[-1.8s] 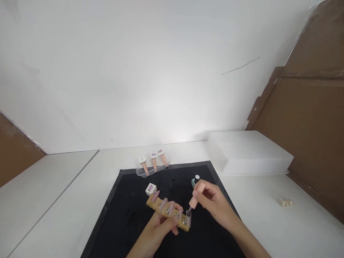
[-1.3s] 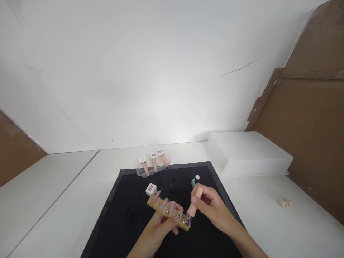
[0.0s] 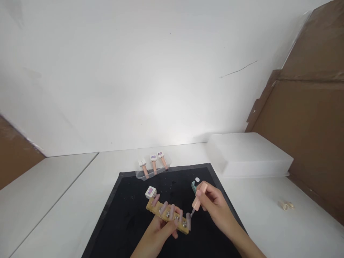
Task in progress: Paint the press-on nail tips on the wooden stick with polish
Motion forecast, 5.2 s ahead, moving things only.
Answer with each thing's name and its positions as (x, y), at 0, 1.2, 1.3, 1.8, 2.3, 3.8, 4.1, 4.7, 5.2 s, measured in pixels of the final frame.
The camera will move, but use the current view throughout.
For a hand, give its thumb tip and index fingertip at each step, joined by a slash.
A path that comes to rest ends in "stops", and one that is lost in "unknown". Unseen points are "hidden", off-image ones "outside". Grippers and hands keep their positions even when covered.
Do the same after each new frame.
wooden stick with press-on nail tips: (168, 216) (166, 214) (165, 214) (165, 216) (165, 216) (161, 211) (159, 209) (160, 211) (162, 212)
peach nail polish brush cap: (199, 198) (196, 200) (195, 200) (197, 191) (197, 193) (196, 198) stops
left hand: (180, 216)/(181, 214) (175, 211)/(179, 211) (175, 211)/(179, 211) (173, 212)/(177, 212) (173, 213)/(178, 212) (171, 208)/(174, 205) (170, 206)/(173, 203) (171, 208)/(174, 205) (172, 209)/(175, 208)
right hand: (195, 188)/(202, 205) (193, 191)/(192, 201) (192, 191)/(191, 201) (196, 183)/(196, 192) (196, 182)/(194, 192) (195, 189)/(193, 197) stops

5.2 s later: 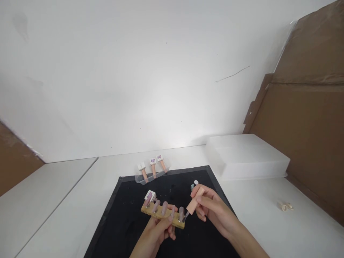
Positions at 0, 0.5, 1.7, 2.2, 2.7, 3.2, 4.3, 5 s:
left hand: (173, 212)/(176, 210) (175, 214)/(178, 211) (175, 216)/(177, 214) (175, 215)/(178, 215) (174, 215)/(178, 213) (174, 217)/(177, 215) stops
right hand: (195, 195)/(194, 199) (193, 195)/(192, 199) (195, 193)/(194, 197) (193, 191)/(193, 196) (196, 198)/(194, 200) (195, 193)/(195, 198) (195, 188)/(196, 194) (195, 189)/(196, 195)

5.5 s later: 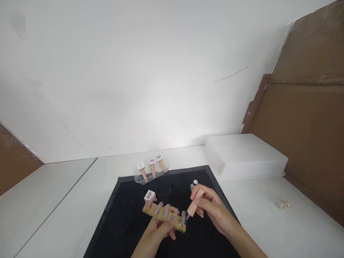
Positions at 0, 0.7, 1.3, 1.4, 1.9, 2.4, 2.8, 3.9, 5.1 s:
peach nail polish brush cap: (195, 204) (196, 201) (196, 197) (197, 195) (194, 204) (196, 199) (195, 201) (196, 200) (194, 202)
left hand: (176, 216)/(176, 214) (176, 216)/(177, 214) (177, 218)/(178, 216) (177, 220)/(178, 217) (178, 218)/(179, 215) (177, 218)/(178, 215) (178, 219)/(178, 214) (179, 221)/(180, 218) (181, 222)/(182, 219)
right hand: (193, 196)/(194, 202) (194, 193)/(195, 199) (194, 189)/(195, 194) (196, 187)/(197, 192) (191, 196)/(193, 202) (194, 191)/(196, 198) (191, 194)/(193, 200) (194, 191)/(195, 197) (192, 196)/(194, 201)

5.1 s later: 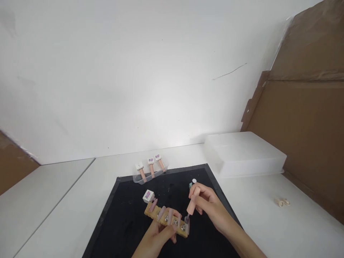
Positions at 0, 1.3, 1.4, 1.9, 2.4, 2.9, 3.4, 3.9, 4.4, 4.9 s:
wooden stick with press-on nail tips: (167, 221) (169, 223) (168, 223) (169, 222) (162, 220) (156, 212) stops
peach nail polish brush cap: (193, 201) (196, 196) (196, 198) (193, 202) (195, 195) (194, 195) (193, 201) (194, 201) (195, 199) (197, 195)
left hand: (179, 222)/(180, 219) (181, 225)/(182, 222) (181, 226)/(181, 221) (180, 225)/(181, 220) (173, 218)/(176, 214) (167, 209)/(170, 202) stops
right hand: (191, 195)/(192, 200) (192, 187)/(195, 196) (193, 189)/(195, 197) (190, 193)/(192, 201) (196, 186)/(193, 191) (196, 187)/(194, 195) (191, 197)/(190, 201) (191, 198)/(191, 202) (192, 198)/(192, 202) (196, 192)/(195, 195)

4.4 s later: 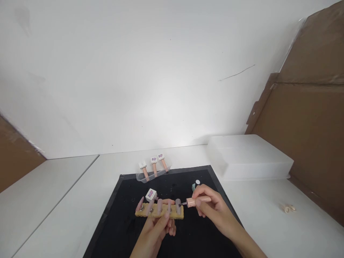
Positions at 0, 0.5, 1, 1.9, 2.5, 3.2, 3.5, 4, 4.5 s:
peach nail polish brush cap: (197, 201) (200, 197) (202, 198) (201, 197) (199, 200) (200, 199) (197, 204) (195, 203) (191, 205)
left hand: (167, 209)/(173, 202) (167, 209)/(173, 202) (172, 213)/(176, 206) (170, 215)/(175, 211) (171, 215)/(175, 210) (171, 215)/(176, 211) (171, 215)/(175, 211) (171, 213)/(175, 210) (166, 210)/(172, 204)
right hand: (194, 199)/(195, 204) (199, 194)/(198, 197) (205, 189)/(199, 197) (204, 191)/(200, 194) (202, 193)/(199, 197) (202, 192)/(199, 197) (198, 197)/(196, 202) (197, 198)/(193, 201) (192, 210)/(188, 203)

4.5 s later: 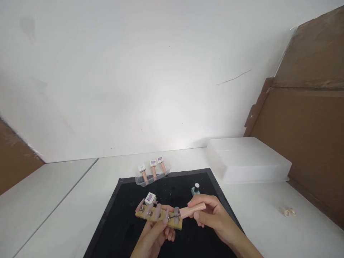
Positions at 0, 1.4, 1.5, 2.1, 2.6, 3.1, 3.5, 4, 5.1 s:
wooden stick with press-on nail tips: (159, 216) (161, 221) (161, 221) (162, 221) (164, 221) (164, 222) (164, 223) (167, 226) (171, 225)
peach nail polish brush cap: (191, 210) (202, 204) (203, 201) (198, 208) (197, 207) (197, 210) (201, 206) (198, 205) (199, 214)
left hand: (167, 215)/(172, 209) (171, 220)/(176, 215) (171, 220)/(176, 215) (172, 219)/(176, 216) (174, 221)/(178, 216) (175, 223)/(178, 217) (174, 226)/(178, 220) (178, 226)/(181, 222) (181, 225)/(184, 222)
right hand: (193, 215)/(188, 208) (204, 202)/(203, 206) (208, 198)/(205, 203) (202, 201)/(195, 194) (201, 201)/(193, 195) (201, 205)/(193, 199) (204, 198)/(197, 194) (200, 197)/(194, 194) (199, 206)/(193, 205)

